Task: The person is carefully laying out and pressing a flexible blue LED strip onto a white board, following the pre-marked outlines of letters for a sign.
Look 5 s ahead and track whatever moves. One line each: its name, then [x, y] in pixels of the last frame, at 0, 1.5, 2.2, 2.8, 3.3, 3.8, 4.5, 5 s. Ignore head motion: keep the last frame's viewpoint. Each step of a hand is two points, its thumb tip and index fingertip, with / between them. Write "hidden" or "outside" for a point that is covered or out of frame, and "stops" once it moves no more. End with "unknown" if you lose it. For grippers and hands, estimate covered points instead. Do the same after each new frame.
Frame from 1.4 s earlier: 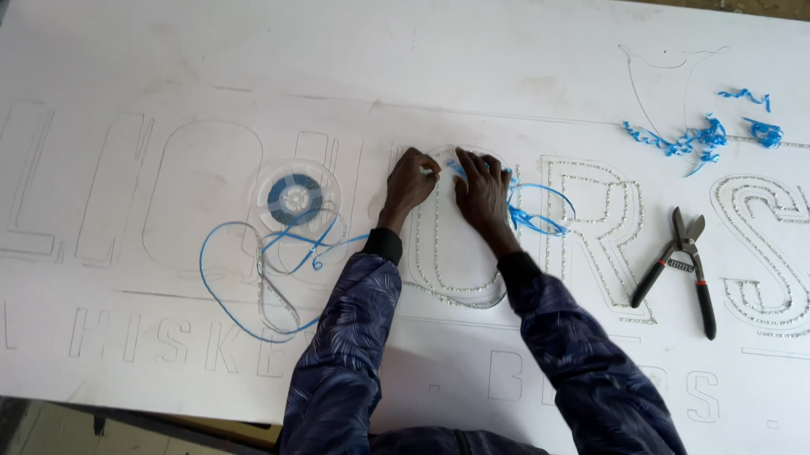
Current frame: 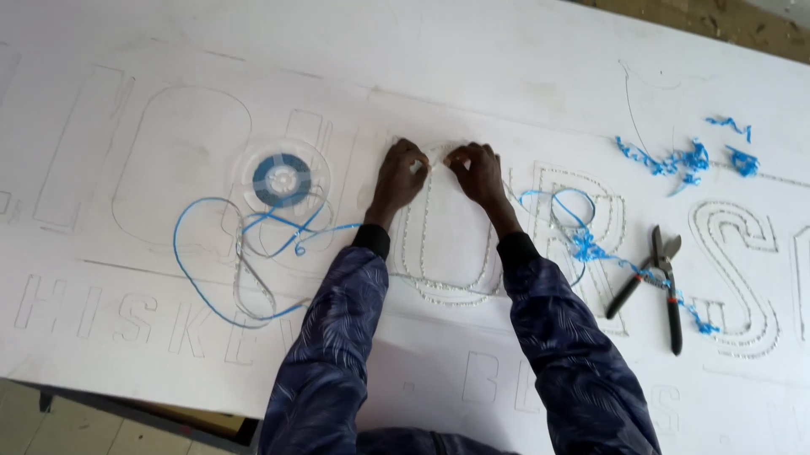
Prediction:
blue-backed LED strip: [437, 163] [433, 161] [445, 159] [458, 161] [468, 163] [482, 164] [483, 167] [488, 173]
left hand: [427, 167]/[427, 164] [423, 171]/[430, 169] [428, 179]/[434, 167] [452, 181]/[446, 165] [463, 189]/[463, 162] [474, 187]/[468, 162] [478, 191]/[481, 167] [476, 192]/[478, 171]
right hand: [448, 160]/[448, 158] [435, 159]/[441, 163] [456, 150]/[469, 152] [465, 160]/[470, 165] [462, 164]/[470, 173] [488, 165]/[494, 177] [482, 171]/[491, 181] [493, 182]/[489, 178]

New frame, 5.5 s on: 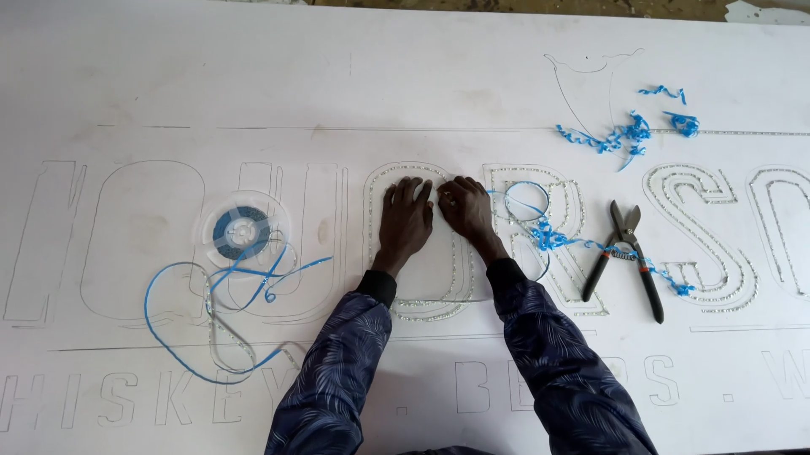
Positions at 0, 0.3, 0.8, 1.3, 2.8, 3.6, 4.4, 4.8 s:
blue-backed LED strip: [435, 185] [435, 185] [437, 186] [437, 186] [435, 203] [434, 210] [435, 233] [434, 235]
left hand: [430, 201]/[431, 183] [427, 196]/[430, 183] [434, 182]/[428, 183] [429, 182]/[427, 182] [432, 192]/[430, 180] [427, 210]/[437, 201] stops
right hand: [440, 191]/[440, 192] [441, 193]/[438, 195] [443, 196]/[439, 195] [449, 201]/[442, 184] [438, 227]/[434, 210] [432, 229]/[433, 215] [440, 262]/[436, 250] [439, 268]/[435, 253]

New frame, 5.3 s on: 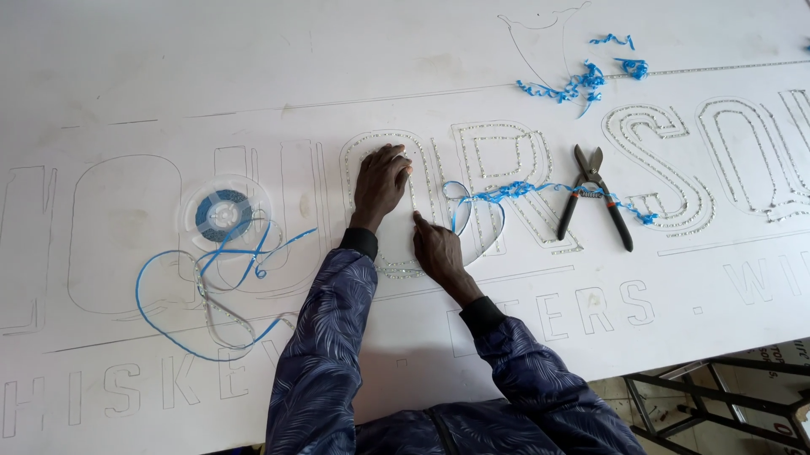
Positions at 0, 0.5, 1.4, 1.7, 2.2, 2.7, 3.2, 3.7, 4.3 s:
blue-backed LED strip: [413, 198] [413, 206] [419, 253] [424, 264] [434, 282] [427, 283] [426, 280] [426, 274] [402, 281]
curly blue backing tape: [513, 190] [513, 190] [510, 218] [502, 253] [519, 270] [551, 308] [529, 286] [461, 310] [461, 310]
left hand: [411, 167]/[409, 162] [413, 185]/[412, 171] [414, 225]/[410, 207] [415, 260]/[409, 241] [423, 261]/[414, 247] [414, 255]/[417, 251] [429, 275]/[427, 268] [428, 281]/[431, 276] [401, 287]/[404, 286]
right hand: [419, 228]/[413, 212] [416, 231]/[413, 214] [429, 270]/[424, 270] [443, 297]/[437, 293] [479, 315]/[472, 309] [515, 400]/[502, 398] [502, 324]/[492, 316] [438, 257]/[417, 236] [440, 254]/[417, 236]

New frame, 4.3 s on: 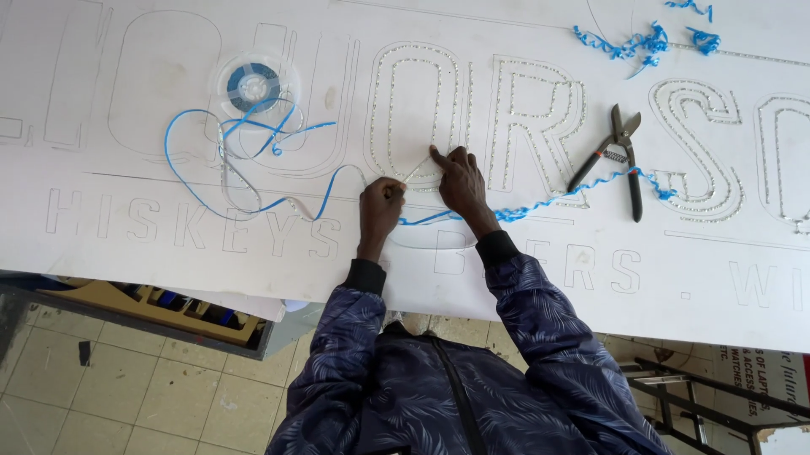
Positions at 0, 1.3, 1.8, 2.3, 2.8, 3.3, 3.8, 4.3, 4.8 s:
blue-backed LED strip: [405, 185] [377, 190] [392, 189] [426, 172] [423, 164] [417, 154] [414, 165] [404, 161] [400, 163]
left hand: [403, 186]/[405, 187] [372, 191]/[373, 180] [384, 190]/[389, 188] [432, 174]/[426, 161] [425, 173]/[425, 169] [416, 162]/[417, 156] [408, 170]/[408, 170] [397, 163]/[396, 164] [394, 161]/[395, 161]
right hand: [448, 171]/[431, 148] [480, 170]/[476, 149] [472, 175]/[466, 156] [463, 171]/[465, 137] [445, 177]/[429, 154] [443, 176]/[431, 156] [435, 161]/[433, 159] [435, 166]/[423, 164] [438, 187]/[412, 170]

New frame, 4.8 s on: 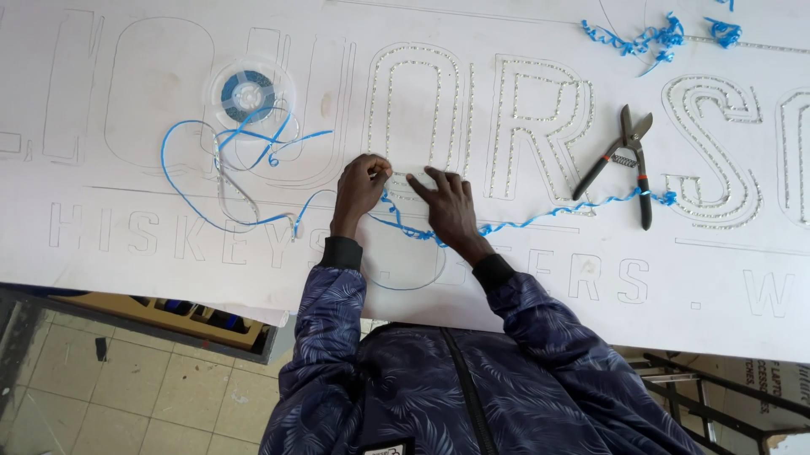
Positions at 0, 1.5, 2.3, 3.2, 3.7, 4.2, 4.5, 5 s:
blue-backed LED strip: [395, 174] [360, 222] [360, 222] [360, 222] [360, 222] [391, 183] [389, 171] [390, 179]
black-handled metal snips: [629, 149] [624, 166] [540, 151] [536, 185] [493, 194] [449, 177] [429, 186] [408, 227]
curly blue backing tape: [468, 233] [523, 221] [507, 253] [460, 248] stops
left hand: [390, 170]/[391, 170] [585, 193]/[581, 166] [523, 166]/[528, 154] [520, 194]/[527, 196] [484, 196]/[491, 195] [390, 182]/[390, 180] [400, 176]/[399, 172] [390, 178]/[395, 184]
right hand: [436, 195]/[409, 178] [615, 204]/[623, 191] [573, 205]/[579, 186] [537, 210]/[526, 216] [474, 254]/[470, 242] [431, 218]/[427, 199] [412, 221]/[411, 212] [405, 252]/[401, 260]

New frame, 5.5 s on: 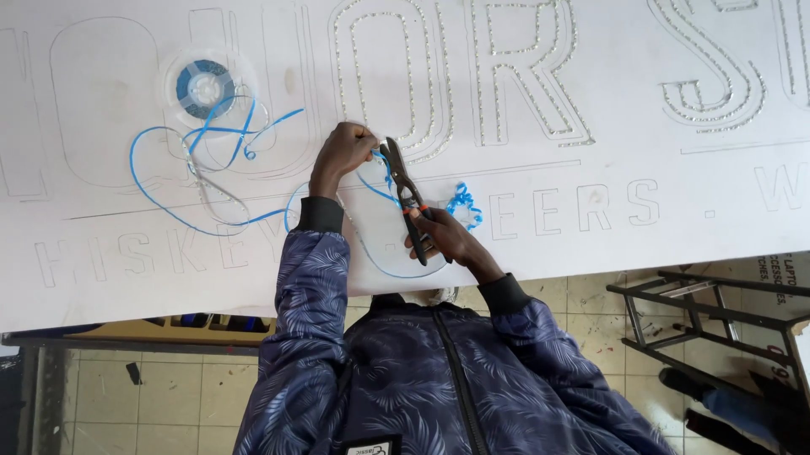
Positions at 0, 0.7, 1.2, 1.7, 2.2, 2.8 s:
blue-backed LED strip: [380, 145] [377, 142] [376, 143] [377, 142] [374, 143] [360, 136]
black-handled metal snips: [406, 192] [404, 187] [402, 188] [400, 187] [399, 188] [433, 158]
left hand: [375, 140]/[379, 148] [375, 138]/[378, 147] [374, 140]/[378, 148] [376, 141]/[379, 149] [375, 141]/[379, 148] [379, 135]/[362, 133]
right hand: [408, 209]/[405, 228] [404, 207]/[409, 226] [403, 207]/[407, 226] [402, 206]/[404, 225] [400, 206]/[401, 223] [432, 181]/[423, 191]

